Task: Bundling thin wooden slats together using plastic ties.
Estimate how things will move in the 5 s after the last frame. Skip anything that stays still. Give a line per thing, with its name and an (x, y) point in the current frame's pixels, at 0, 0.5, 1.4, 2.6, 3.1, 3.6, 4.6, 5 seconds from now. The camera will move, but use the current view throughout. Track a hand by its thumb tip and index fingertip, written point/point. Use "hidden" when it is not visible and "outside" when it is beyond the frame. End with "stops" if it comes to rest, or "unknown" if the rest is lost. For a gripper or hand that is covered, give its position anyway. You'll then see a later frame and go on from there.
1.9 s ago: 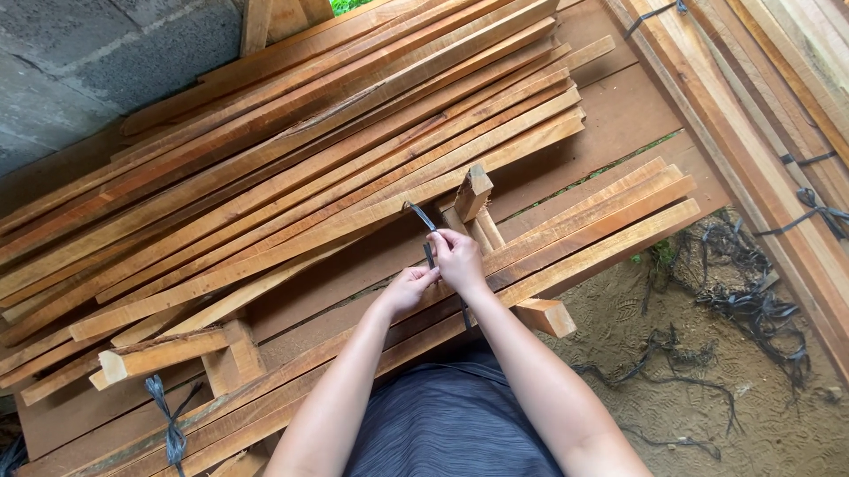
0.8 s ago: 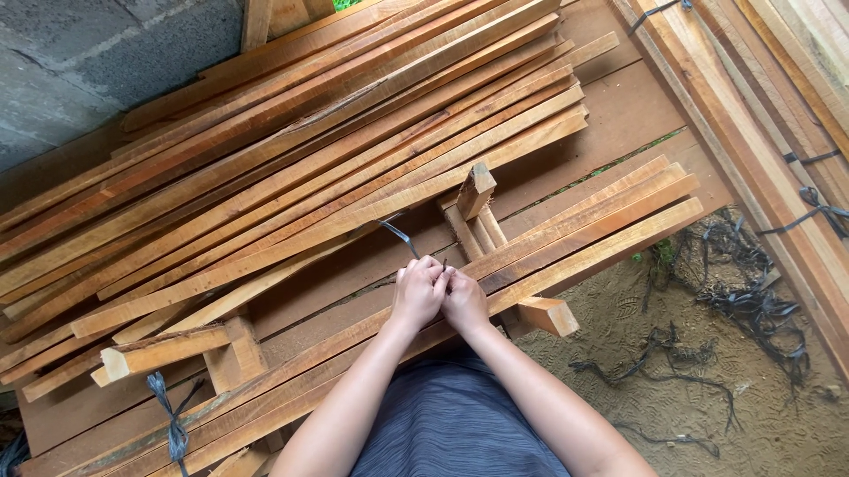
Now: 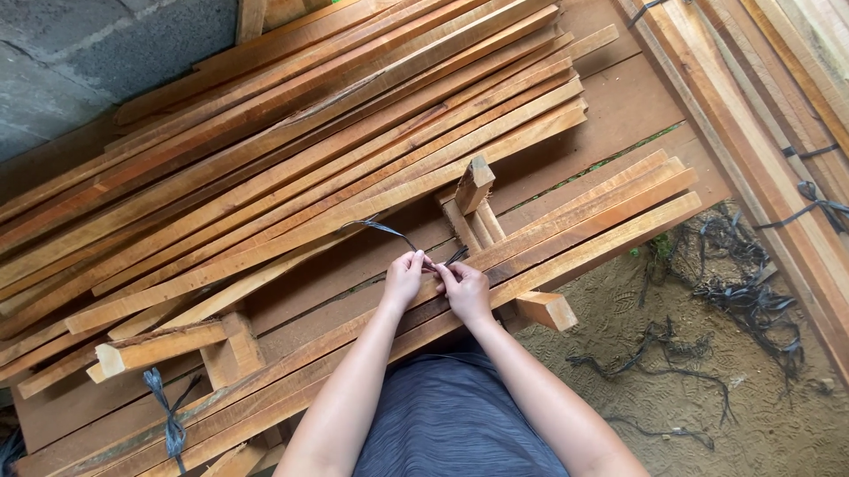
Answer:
left hand: (420, 254)/(431, 264) (437, 277)/(439, 274) (433, 270)/(435, 274) (430, 271)/(430, 280) (425, 257)/(434, 268) (421, 263)/(429, 273) (422, 259)/(420, 284) (432, 265)/(442, 277)
right hand: (439, 268)/(435, 274) (444, 267)/(439, 271) (447, 285)/(439, 282) (430, 294)/(432, 299) (428, 289)/(428, 292) (425, 296)/(432, 303) stops

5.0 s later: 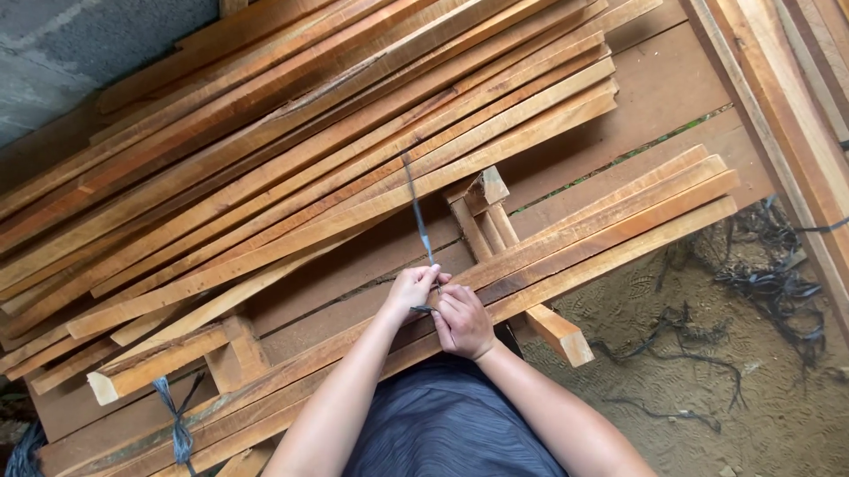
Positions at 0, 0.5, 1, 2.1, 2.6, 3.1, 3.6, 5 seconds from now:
dark plastic tie: (434, 269) (430, 267) (431, 262) (414, 267) (423, 266) (436, 266) (435, 265) (448, 264)
left hand: (437, 268)/(447, 280) (429, 257)/(435, 266) (437, 259)/(439, 276) (416, 268)/(420, 277) (423, 255)/(429, 259) (427, 271)/(442, 246) (429, 277)/(436, 268) (441, 278)/(440, 270)
right hand: (430, 310)/(439, 316) (430, 310)/(436, 316) (429, 314)/(442, 321) (429, 281)/(433, 283) (435, 286)/(435, 281) (438, 280)/(435, 282) (440, 280)/(433, 283) (448, 262)/(441, 272)

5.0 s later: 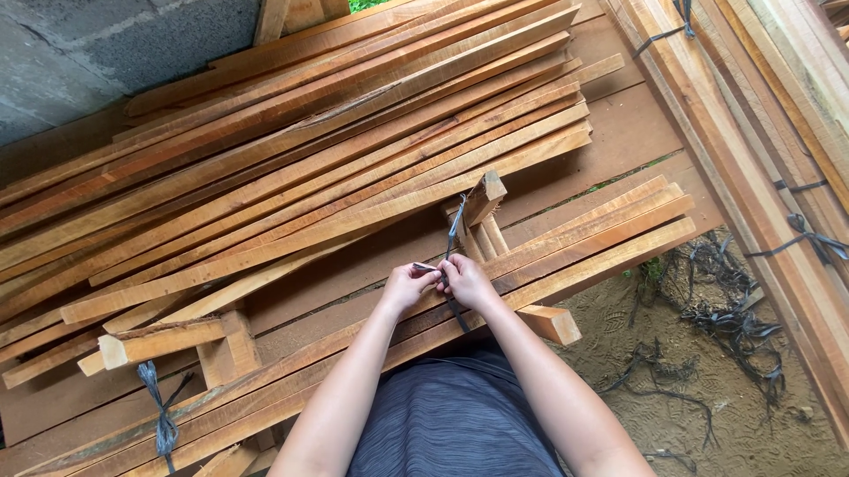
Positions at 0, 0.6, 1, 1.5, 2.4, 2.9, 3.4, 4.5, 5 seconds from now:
left hand: (437, 278)/(437, 271) (436, 277)/(438, 275) (437, 276)/(438, 277) (439, 277)/(438, 277) (428, 265)/(427, 269) (433, 261)/(431, 264) (429, 258)/(430, 261) (440, 280)/(437, 280) (440, 285)/(441, 287)
right hand: (445, 262)/(438, 272) (441, 283)/(436, 269) (446, 279)/(445, 280) (444, 281)/(444, 291) (444, 293)/(453, 301) (455, 295)/(452, 300) (455, 283)/(448, 294) (436, 257)/(440, 260) (427, 257)/(431, 265)

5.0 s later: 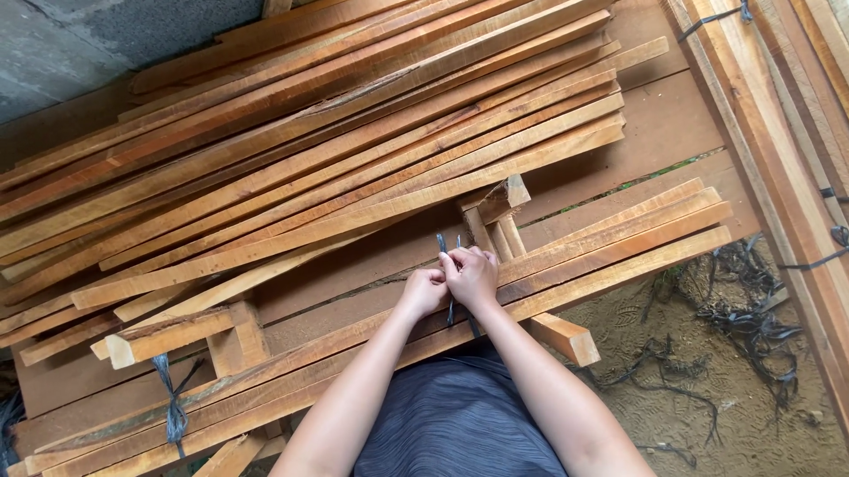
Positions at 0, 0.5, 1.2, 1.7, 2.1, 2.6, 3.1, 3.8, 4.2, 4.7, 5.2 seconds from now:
bundle of thin wooden slats: (385, 341) (376, 345) (382, 349) (381, 351) (374, 356) (371, 352) (363, 352) (362, 377) (367, 378) (386, 359) (391, 360)
dark plastic tie: (448, 276) (443, 332) (443, 332) (443, 332) (443, 332) (443, 332) (452, 322) (484, 353) (493, 355) (495, 345) (506, 344)
left hand: (452, 284)/(453, 286) (386, 346)/(356, 306) (388, 375)/(368, 313) (388, 376)/(368, 315) (397, 360)/(368, 316) (324, 322)/(329, 342) (325, 345)/(315, 334) (360, 401)/(324, 359) (352, 367)/(332, 350) (509, 277)/(490, 281) (521, 278)/(508, 287)
right hand: (440, 258)/(445, 267) (424, 335)/(428, 288) (421, 315)/(437, 294) (423, 314)/(437, 293) (418, 316)/(436, 296) (382, 311)/(424, 306) (385, 334)/(420, 299) (426, 374)/(422, 322) (418, 376)/(415, 323) (523, 307)/(503, 318) (525, 282)/(508, 294)

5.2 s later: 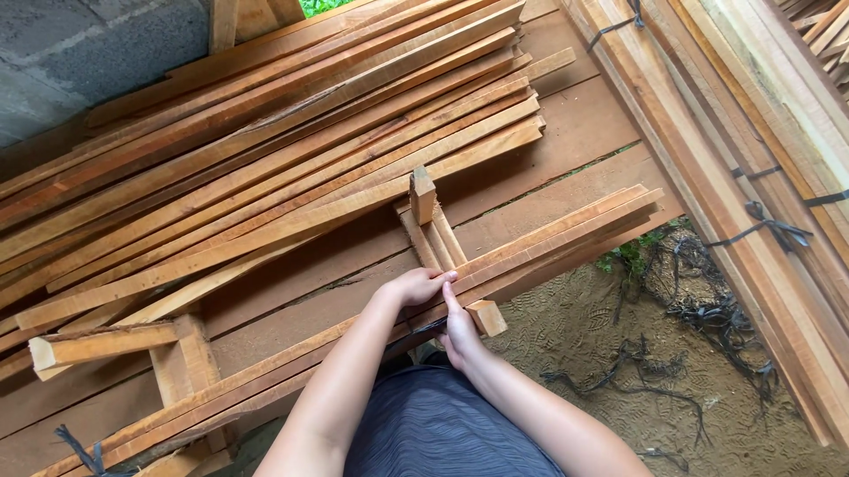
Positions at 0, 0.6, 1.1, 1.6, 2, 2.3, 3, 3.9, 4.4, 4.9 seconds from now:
bundle of thin wooden slats: (325, 358) (319, 361) (272, 389) (259, 397) (266, 389) (273, 396) (288, 378) (299, 375) (311, 364) (340, 363)
dark plastic tie: (424, 327) (341, 352) (247, 379) (178, 407) (203, 401) (176, 449) (275, 404) (295, 347) (361, 345) (417, 323)
left hand: (454, 274)/(448, 286) (436, 286)/(439, 279) (216, 425)/(247, 445) (172, 415)/(239, 396) (187, 403)/(246, 386) (176, 411)/(235, 405) (239, 390)/(275, 392) (264, 395)/(286, 385) (392, 378)/(399, 387) (443, 314)/(414, 287)
right hand: (447, 272)/(443, 290) (436, 296)/(429, 316) (234, 381)/(252, 356) (193, 417)/(246, 396) (198, 407)/(251, 380) (278, 336)/(324, 341) (288, 345)/(344, 337) (302, 358)/(345, 327) (413, 350)/(411, 369) (455, 283)/(456, 306)

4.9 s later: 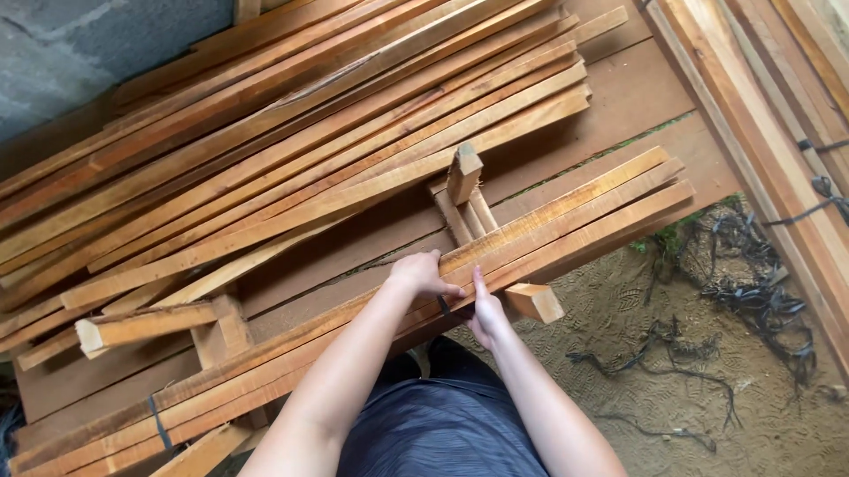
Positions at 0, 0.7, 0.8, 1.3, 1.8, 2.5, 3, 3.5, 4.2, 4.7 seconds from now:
bundle of thin wooden slats: (358, 338) (354, 332) (357, 328) (327, 345) (301, 364) (313, 361) (311, 360) (304, 376) (324, 375) (353, 347)
dark plastic tie: (444, 305) (436, 302) (435, 302) (428, 300) (401, 293) (422, 331) (426, 317) (420, 325) (426, 325) (446, 319)
left hand: (464, 295)/(434, 266) (455, 320)/(437, 256) (458, 318)/(441, 255) (308, 376)/(294, 371) (218, 377)/(267, 370) (223, 381)/(280, 376) (293, 393)/(291, 379) (301, 411)/(264, 358) (345, 353)/(330, 337) (488, 292)/(464, 280)
right hand: (478, 265)/(476, 288) (472, 262)/(477, 282) (477, 264)/(478, 288) (342, 327)/(353, 296) (280, 337)/(318, 334) (323, 345)/(353, 318) (335, 381)/(331, 330) (345, 386)/(344, 338) (372, 374)/(375, 371) (492, 299)/(467, 299)

